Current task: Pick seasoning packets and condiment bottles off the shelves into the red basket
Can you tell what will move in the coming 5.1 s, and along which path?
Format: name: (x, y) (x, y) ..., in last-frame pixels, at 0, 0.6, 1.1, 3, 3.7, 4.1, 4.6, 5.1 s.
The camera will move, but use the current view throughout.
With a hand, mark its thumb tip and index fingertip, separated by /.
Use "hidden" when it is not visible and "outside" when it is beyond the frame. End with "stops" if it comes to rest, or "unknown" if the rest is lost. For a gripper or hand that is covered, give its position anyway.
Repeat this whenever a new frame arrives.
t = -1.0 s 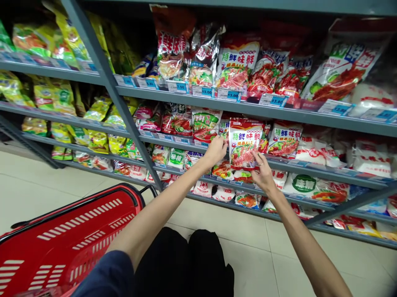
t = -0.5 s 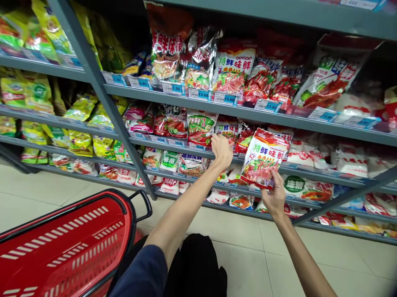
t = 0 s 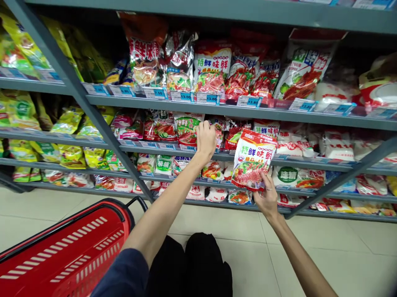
red and white seasoning packet: (252, 161) (236, 178) (253, 199) (294, 236) (267, 223) (258, 228) (249, 242) (228, 254)
smaller red and white seasoning packet: (216, 134) (212, 174) (216, 128) (214, 134) stops
left hand: (211, 131)/(216, 131) (207, 181)/(209, 182) (213, 142)/(218, 139) (245, 177)/(241, 169) (269, 233)/(264, 222) (255, 223)/(254, 217) (252, 234)/(250, 231) (230, 238)/(227, 240)
right hand: (256, 187)/(262, 173) (235, 204)/(243, 195) (252, 228)/(266, 214) (288, 274)/(313, 267) (285, 241)/(275, 236) (268, 233)/(259, 231) (263, 252)/(252, 243) unknown

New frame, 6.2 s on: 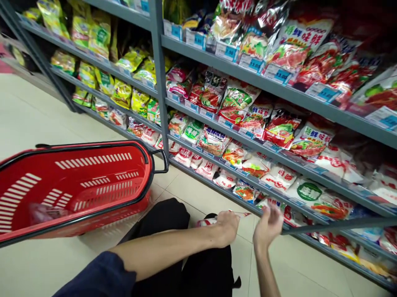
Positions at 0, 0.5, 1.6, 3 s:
red and white seasoning packet: (217, 220) (232, 225) (234, 229) (205, 179)
smaller red and white seasoning packet: (257, 120) (257, 116) (265, 119) (258, 118)
left hand: (237, 233)/(239, 229) (227, 243)/(236, 234) (223, 247)/(235, 235) (210, 173)/(213, 172)
right hand: (266, 208)/(269, 204) (247, 121)/(261, 117) (261, 125)/(270, 128) (259, 132)/(257, 129)

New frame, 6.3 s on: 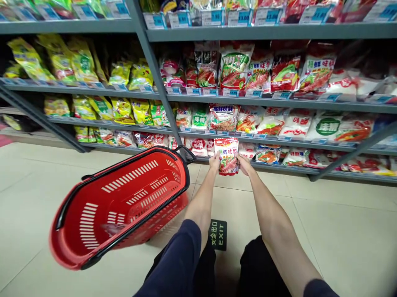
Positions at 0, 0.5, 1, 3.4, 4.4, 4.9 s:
red and white seasoning packet: (226, 156) (227, 165) (228, 165) (225, 172) (226, 172) (228, 162)
left hand: (219, 149)/(221, 155) (223, 156)/(223, 164) (222, 158)/(223, 165) (223, 163)/(221, 171) (223, 165)/(221, 172) (224, 154)/(224, 160)
right hand: (233, 151)/(231, 153) (237, 162)/(235, 164) (236, 164)/(235, 165) (234, 168)/(234, 172) (234, 168)/(234, 171) (240, 159)/(237, 161)

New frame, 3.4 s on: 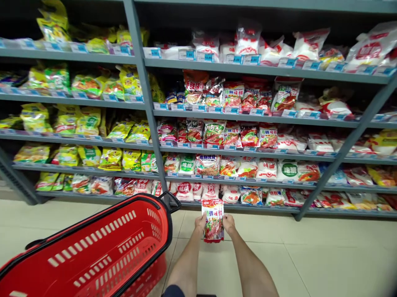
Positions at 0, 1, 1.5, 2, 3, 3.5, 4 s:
red and white seasoning packet: (213, 220) (213, 219) (215, 209) (219, 179) (216, 145) (223, 167) outside
left hand: (210, 209)/(208, 219) (210, 212)/(208, 221) (210, 199)/(210, 206) (213, 173)/(215, 181) (208, 156)/(213, 157) (224, 170)/(218, 180) unknown
right hand: (221, 214)/(221, 219) (221, 214)/(222, 218) (226, 204)/(223, 206) (233, 178)/(229, 179) (222, 162)/(221, 159) (230, 173)/(227, 174) unknown

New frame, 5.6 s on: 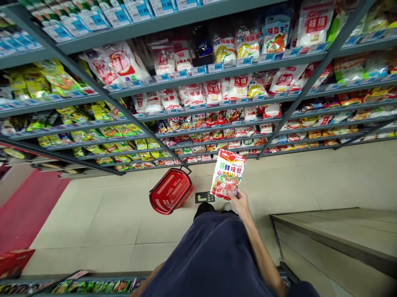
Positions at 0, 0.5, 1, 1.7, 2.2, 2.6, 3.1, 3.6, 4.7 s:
red and white seasoning packet: (227, 175) (228, 178) (229, 171) (226, 154) (210, 137) (208, 152) (215, 176) hidden (214, 261)
right hand: (229, 191)/(228, 189) (229, 194)/(228, 192) (230, 187)/(229, 186) (229, 160)/(227, 161) (213, 144)/(213, 143) (211, 158)/(211, 157) (223, 176)/(222, 182) unknown

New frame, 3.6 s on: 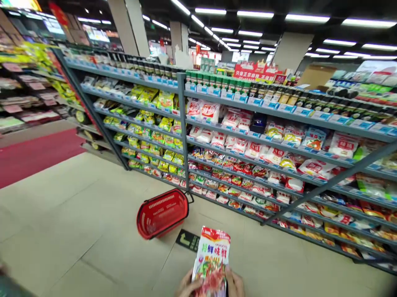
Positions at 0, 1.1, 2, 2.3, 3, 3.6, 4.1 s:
red and white seasoning packet: hidden outside outside (190, 288) (205, 285) outside outside

